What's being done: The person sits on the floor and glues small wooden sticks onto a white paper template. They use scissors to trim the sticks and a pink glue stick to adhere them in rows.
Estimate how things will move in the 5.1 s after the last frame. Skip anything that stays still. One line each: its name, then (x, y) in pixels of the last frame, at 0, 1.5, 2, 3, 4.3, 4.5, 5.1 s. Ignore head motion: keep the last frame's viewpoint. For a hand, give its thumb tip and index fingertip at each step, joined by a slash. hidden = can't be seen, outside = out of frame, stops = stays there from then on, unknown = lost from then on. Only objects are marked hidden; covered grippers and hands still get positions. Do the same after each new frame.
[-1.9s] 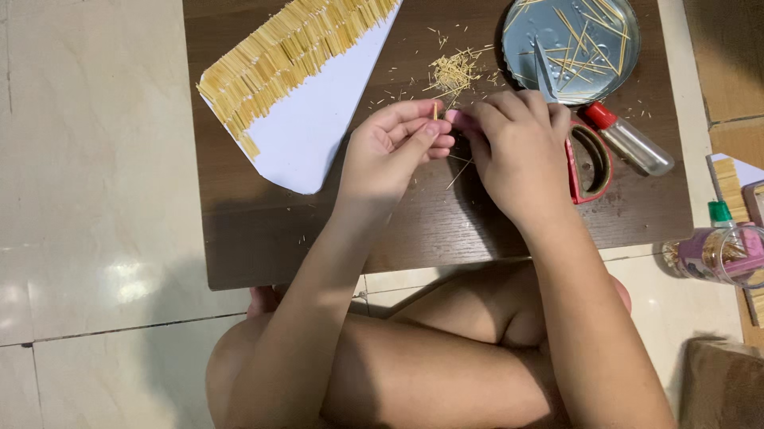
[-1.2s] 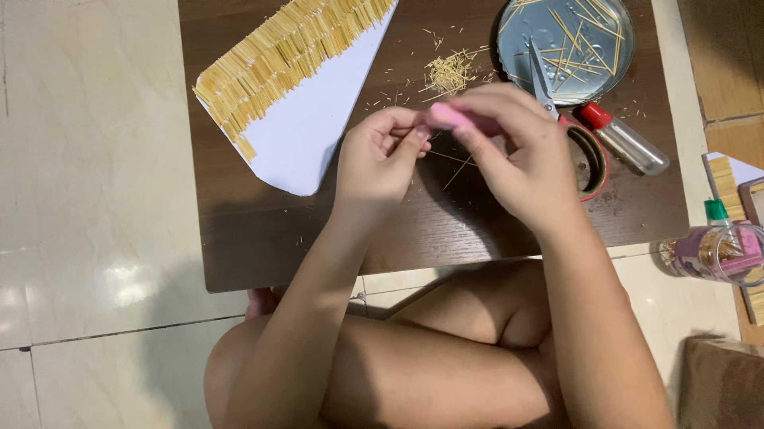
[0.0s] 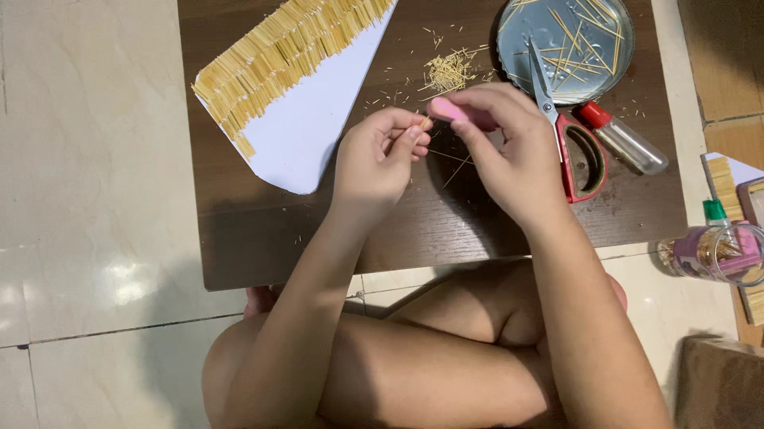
pink glue stick: (454, 112) (443, 122) (449, 115) hidden (424, 133) stops
bunch of short wooden stick pieces: (421, 120) (425, 132) (422, 131) (425, 135) (230, 134) (225, 141) (236, 147)
left hand: (417, 127)/(428, 125) (426, 138)/(426, 135) (415, 136)/(424, 139) (426, 142)/(430, 141) (164, 157)/(176, 163) (167, 161)/(190, 171) (190, 167)/(194, 177)
right hand: (446, 114)/(443, 101) (436, 129)/(433, 114) (439, 120)/(435, 110) (433, 135)/(430, 134) (238, 130)/(235, 123) (249, 123)/(240, 130) (239, 145)/(241, 147)

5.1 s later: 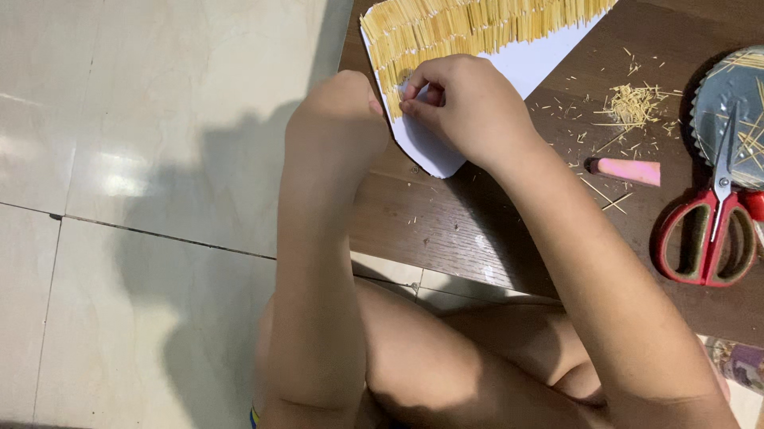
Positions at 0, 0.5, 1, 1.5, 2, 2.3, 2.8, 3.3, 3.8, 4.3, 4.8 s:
pink glue stick: (628, 170) (628, 170) (628, 170) (628, 170) (628, 170) (628, 170) (628, 170) (674, 169) (750, 160) outside outside
thin wooden toothpick: (603, 194) (603, 194) (603, 194) (603, 194) (603, 194) (603, 194) (637, 172) (668, 150) (661, 151) (669, 159) (676, 157)
left hand: (360, 112)/(358, 125) (380, 114)/(371, 128) (370, 118)/(367, 125) (371, 108)/(367, 128) (362, 97)/(365, 100) (379, 96)/(392, 100) (566, 123)/(565, 129) (664, 148)/(685, 154) (666, 159)/(674, 176) (672, 165)/(671, 193) (684, 161)/(678, 187)
right hand: (409, 105)/(410, 107) (422, 101)/(411, 107) (424, 104)/(410, 106) (440, 96)/(423, 92) (706, 142)/(707, 133) (616, 194)/(609, 181) (662, 184)/(662, 192) (679, 194)/(671, 156) (727, 176)/(733, 143) (735, 174)/(734, 147) (722, 174)/(716, 147)

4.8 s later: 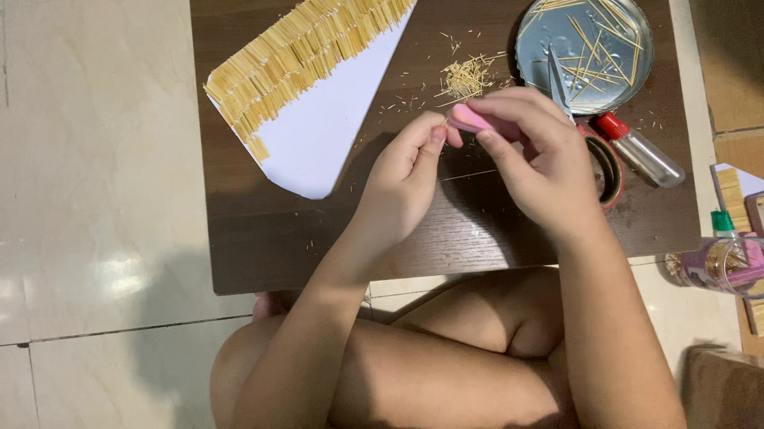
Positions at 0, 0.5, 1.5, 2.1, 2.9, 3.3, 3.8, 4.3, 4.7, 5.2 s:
pink glue stick: (473, 118) (471, 118) (473, 153) stops
red-handled scissors: (579, 131) (579, 131) (572, 144) (485, 149) (494, 138) (472, 156) (469, 149) (550, 132) (540, 129) (558, 134)
thin wooden toothpick: (443, 124) (441, 132) (426, 106) (427, 108) (419, 101) (412, 103) (424, 111) (379, 103) (407, 112) (434, 128)
left hand: (441, 127)/(456, 148) (437, 135)/(457, 150) (406, 121)/(419, 111) (417, 118)/(428, 115) (417, 114)/(425, 111) (413, 112)/(411, 103) (425, 121)/(423, 123) (382, 106)/(375, 106) (410, 118)/(403, 117) (439, 135)/(428, 128)
right hand: (479, 127)/(469, 105) (471, 126)/(461, 107) (564, 174)/(599, 191) (482, 168)/(480, 192) (490, 133)/(457, 163) (480, 154)/(451, 188) (460, 155)/(467, 191) (558, 160)/(581, 172) (537, 148)/(540, 121) (471, 129)/(471, 117)

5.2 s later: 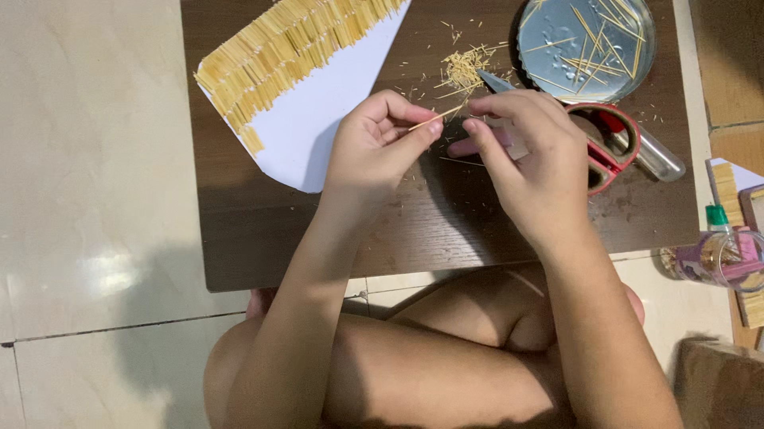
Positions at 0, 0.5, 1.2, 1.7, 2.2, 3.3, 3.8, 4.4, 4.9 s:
pink glue stick: (475, 144) (475, 144) (475, 144) (475, 144) (475, 144) (492, 94) (492, 97) (470, 119) (470, 119)
thin wooden toothpick: (436, 118) (447, 125) (444, 122) (439, 127) (431, 118) (446, 108) (443, 106) (430, 100) (455, 114)
left hand: (439, 126)/(428, 119) (446, 133)/(437, 131) (446, 125)/(441, 119) (442, 129)/(452, 109) (433, 118)/(435, 113) (432, 119)/(442, 108) (426, 119)/(441, 100) (413, 114)/(424, 110) (430, 125)/(434, 130)
right hand: (473, 120)/(473, 108) (484, 118)/(485, 119) (479, 129)/(475, 133) (465, 145)/(464, 154) (488, 111)/(499, 133) (496, 105)/(484, 80) (499, 107)/(489, 82) (559, 133)/(571, 122) (488, 116)/(498, 81)

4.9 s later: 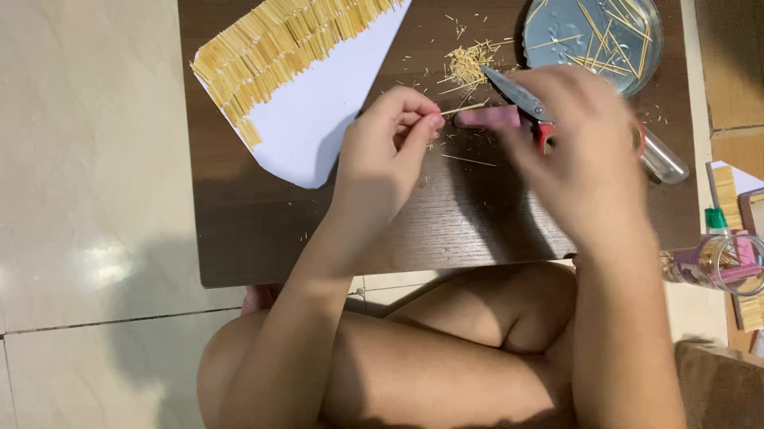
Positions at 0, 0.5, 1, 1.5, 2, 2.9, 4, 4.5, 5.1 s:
thin wooden toothpick: (460, 110) (452, 124) (456, 126) (464, 124) (463, 154) (454, 126) (453, 146) (454, 109) (463, 110)
left hand: (433, 121)/(438, 126) (448, 130)/(440, 127) (446, 130)/(436, 142) (454, 131)/(462, 129) (449, 153)/(458, 161) (442, 134)/(449, 139) (421, 155)/(438, 155) (452, 114)/(452, 111) (460, 125)/(461, 111)
right hand: (493, 113)/(505, 77) (471, 127)/(469, 124) (467, 132)/(471, 137) (470, 122)/(471, 126) (471, 150)/(471, 155) (462, 131)/(468, 137) (467, 149)/(461, 146) (496, 95)/(485, 100) (464, 119)/(465, 102)

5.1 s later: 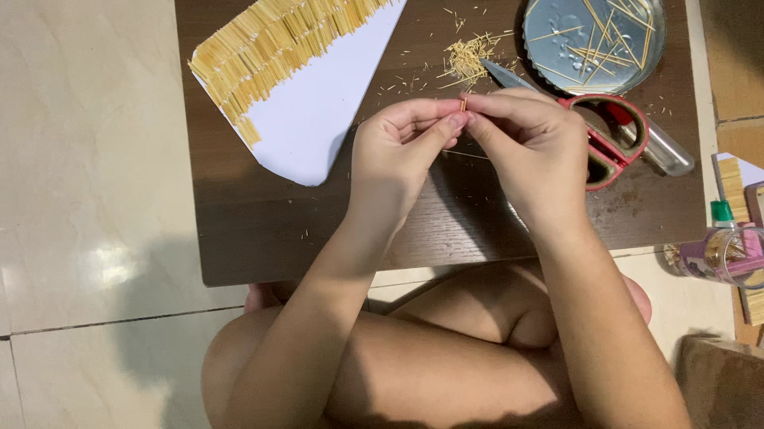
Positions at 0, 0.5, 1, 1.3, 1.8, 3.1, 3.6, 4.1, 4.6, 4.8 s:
pink glue stick: (474, 111) (469, 113) (465, 105) (470, 96) (467, 96) (467, 105) (484, 98) hidden hidden hidden
thin wooden toothpick: (463, 105) (451, 101) (449, 113) (451, 109) (439, 107) (440, 114) (435, 113) (446, 101) (459, 103) (451, 111)
left hand: (460, 119)/(462, 106) (451, 112)/(454, 87) (453, 114)/(465, 111) (449, 116)/(453, 111) (435, 113)/(449, 108) (440, 119)/(455, 119) (434, 119)/(448, 119) (444, 112)/(459, 103) (455, 113)/(471, 100) (453, 116)/(462, 111)
right hand: (465, 113)/(465, 96) (472, 112)/(477, 91) (466, 108)/(463, 91) (478, 101)/(470, 81) (474, 101)/(468, 84) (462, 108)/(463, 91) (475, 100)/(472, 86) (456, 121)/(457, 115) (458, 114)/(457, 119) (451, 119)/(452, 128)

